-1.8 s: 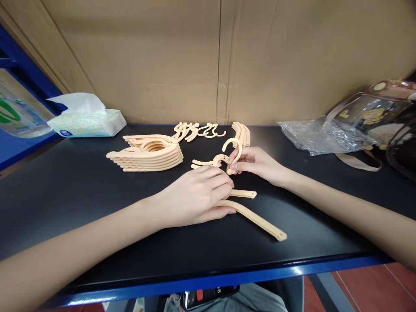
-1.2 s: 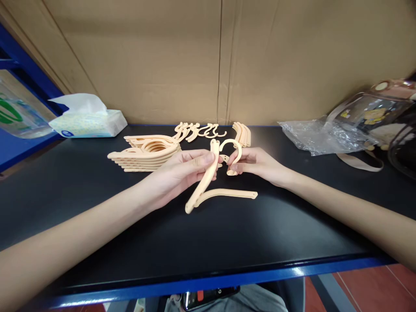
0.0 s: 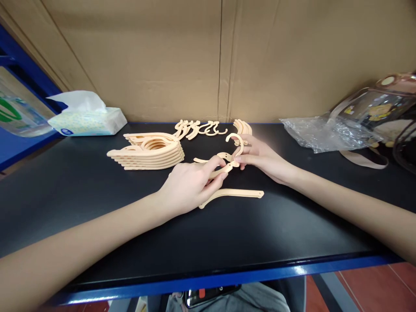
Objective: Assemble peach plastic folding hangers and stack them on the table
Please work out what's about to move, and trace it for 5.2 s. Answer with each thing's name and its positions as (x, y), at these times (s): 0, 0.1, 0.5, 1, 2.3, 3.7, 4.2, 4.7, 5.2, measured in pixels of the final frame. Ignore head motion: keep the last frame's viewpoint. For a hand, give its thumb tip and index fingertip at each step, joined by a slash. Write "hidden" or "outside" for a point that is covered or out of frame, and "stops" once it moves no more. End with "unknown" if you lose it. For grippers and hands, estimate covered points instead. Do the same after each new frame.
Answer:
left hand: (223, 175)/(222, 168) (220, 174)/(222, 166) (216, 178)/(227, 165) (217, 177)/(229, 164) (220, 173)/(231, 164) (214, 173)/(231, 163) (209, 174)/(231, 166) stops

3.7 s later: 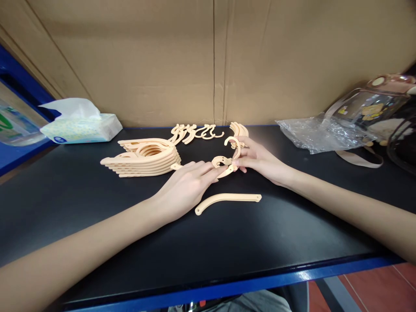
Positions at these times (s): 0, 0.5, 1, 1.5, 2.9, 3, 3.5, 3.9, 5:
peach plastic hanger hook: (238, 148) (237, 149) (238, 149) (238, 149) (238, 151) (238, 152) (214, 145) (211, 151) (216, 157)
long peach hanger arm: (207, 176) (207, 177) (207, 178) (207, 177) (204, 178) (202, 180) (193, 183) (188, 192) (186, 199)
long peach hanger arm: (228, 197) (228, 197) (228, 197) (228, 197) (228, 197) (228, 197) (227, 197) (230, 180) (234, 179)
left hand: (211, 178)/(227, 167) (206, 179)/(227, 170) (206, 180)/(227, 171) (206, 180)/(226, 169) (215, 181)/(222, 170) (213, 181)/(220, 171) (213, 174)/(211, 168) (211, 169)/(208, 177) (216, 176)/(222, 177)
right hand: (232, 162)/(228, 141) (234, 161)/(230, 145) (233, 161)/(229, 144) (232, 162)/(230, 145) (229, 165)/(232, 150) (229, 166)/(235, 151) (225, 207)/(228, 193) (232, 179)/(227, 184) (224, 184)/(234, 180)

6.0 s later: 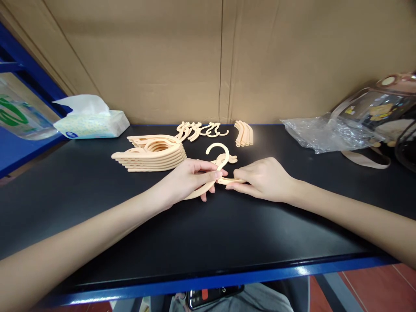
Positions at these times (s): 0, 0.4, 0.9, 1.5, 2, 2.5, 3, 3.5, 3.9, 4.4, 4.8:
peach plastic hanger hook: (226, 153) (230, 149) (230, 151) (236, 158) (236, 164) (235, 164) (232, 162) (242, 151) (243, 154) (244, 156) (247, 154)
long peach hanger arm: (198, 192) (200, 187) (197, 186) (185, 184) (182, 182) (183, 182) (183, 182) (233, 180) (241, 179) (243, 176) (246, 175)
long peach hanger arm: (242, 181) (243, 180) (244, 179) (243, 180) (244, 181) (242, 169) (235, 158) (241, 145) (242, 151) stops
small peach hanger extension: hidden hidden hidden (211, 165) (211, 165) (211, 165) (211, 165) (211, 165) (211, 165) (224, 160) (220, 161)
left hand: (225, 173)/(228, 177) (224, 171)/(229, 172) (225, 168)/(218, 188) (222, 188)/(217, 187) (229, 192)/(219, 184) (228, 188)/(212, 188) (227, 187)/(216, 185) (223, 184)/(216, 179) (222, 182)/(222, 177) (224, 186)/(228, 162) (217, 179)/(223, 167)
right hand: (229, 184)/(244, 184) (226, 183)/(244, 186) (226, 181)/(247, 185) (225, 185)/(250, 185) (241, 149)/(246, 160) (256, 151)/(260, 165) (236, 169)/(230, 166) (252, 152)/(247, 154) (254, 152)/(245, 150) (255, 154)/(245, 154) (247, 156)/(248, 157)

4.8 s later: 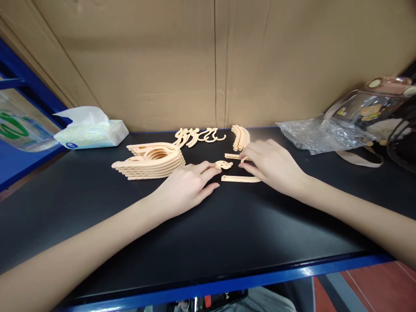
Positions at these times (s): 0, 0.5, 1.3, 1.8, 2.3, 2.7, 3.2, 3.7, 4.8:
peach plastic hanger hook: (244, 159) (243, 157) (242, 154) (240, 152) (238, 151) (238, 151) (237, 153) (236, 154) (236, 160)
long peach hanger arm: (244, 179) (242, 179) (240, 178) (240, 175) (239, 177) (239, 178) (238, 181) stops
long peach hanger arm: (242, 157) (242, 157) (246, 149) (245, 147) (243, 145) (242, 145) (240, 147) (240, 149) (240, 156)
small peach hanger extension: (218, 167) (215, 168) (210, 173) (209, 174) (210, 176) (210, 179) (210, 184) stops
left hand: (216, 184)/(222, 173) (205, 177)/(215, 170) (215, 174)/(207, 175) (209, 177)/(206, 183) (209, 179)/(206, 187) (210, 182)/(207, 189) (220, 189)/(210, 188) (221, 187)/(211, 181) (216, 186)/(205, 187)
right hand: (244, 160)/(245, 161) (234, 182)/(239, 177) (234, 181)/(236, 174) (236, 178)/(234, 173) (234, 179)/(237, 176) (233, 180)/(235, 177) (232, 182)/(230, 177) (233, 185)/(234, 181) (230, 187)/(237, 185)

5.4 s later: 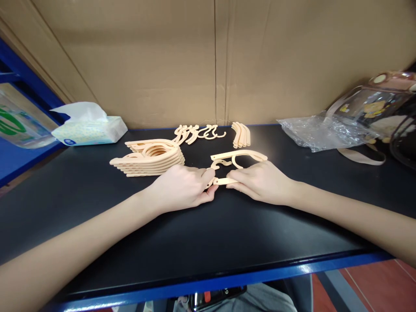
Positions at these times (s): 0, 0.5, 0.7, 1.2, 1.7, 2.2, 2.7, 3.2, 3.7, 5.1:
peach plastic hanger hook: (235, 158) (235, 157) (235, 157) (232, 158) (230, 158) (231, 167) (229, 156) (235, 151) (235, 153) (234, 148)
long peach hanger arm: (236, 181) (236, 180) (236, 180) (234, 184) (234, 184) (239, 186) (239, 189) (237, 178) (238, 181) (235, 187)
long peach hanger arm: (239, 153) (239, 153) (239, 152) (235, 153) (233, 151) (230, 159) (233, 151) (240, 146) (240, 147) (238, 144)
small peach hanger extension: (209, 185) (209, 184) (208, 186) (208, 193) (210, 196) (200, 188) (190, 180) (220, 159) (224, 161) (228, 172)
left hand: (214, 183)/(203, 186) (214, 183)/(204, 185) (214, 183)/(203, 186) (219, 192)/(208, 192) (222, 195)/(210, 195) (222, 197)/(211, 196) (212, 200)/(212, 201) (202, 176)/(220, 177) (205, 177)/(220, 179) (223, 196)/(221, 187)
right hand: (229, 184)/(235, 182) (229, 183)/(235, 182) (229, 184)/(235, 182) (230, 188)/(234, 186) (234, 182)/(237, 180) (238, 164)/(234, 166) (239, 156)/(234, 160) (244, 148)/(239, 156) (240, 153)/(243, 160) (242, 154)/(243, 158)

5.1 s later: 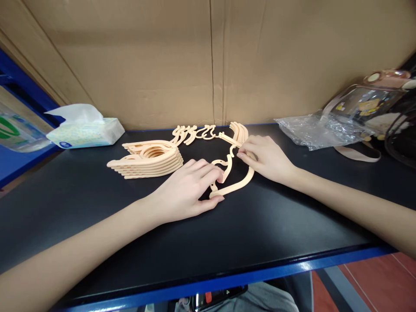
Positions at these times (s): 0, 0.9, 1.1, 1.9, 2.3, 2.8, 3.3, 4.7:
peach plastic hanger hook: (233, 148) (231, 150) (231, 150) (227, 159) (224, 163) (224, 166) (216, 164) (210, 178)
long peach hanger arm: (234, 187) (234, 186) (235, 186) (228, 181) (226, 181) (227, 181) (209, 181) (203, 166)
long peach hanger arm: (237, 144) (235, 146) (235, 146) (231, 153) (228, 157) (226, 160) (226, 165) (214, 188)
small peach hanger extension: (226, 172) (233, 179) (234, 179) (218, 173) (217, 171) (216, 169) (210, 162) (215, 162)
left hand: (222, 197)/(220, 187) (215, 194)/(223, 191) (214, 193)/(223, 191) (210, 181)/(212, 176) (211, 176)/(211, 174) (210, 173)/(205, 176) (203, 165)/(200, 170) (202, 168)/(207, 167)
right hand: (240, 154)/(241, 158) (238, 157)/(238, 159) (238, 158)/(237, 160) (236, 164)/(234, 165) (235, 169)/(233, 170) (235, 171)/(232, 172) (232, 186)/(222, 175) (234, 168)/(231, 167)

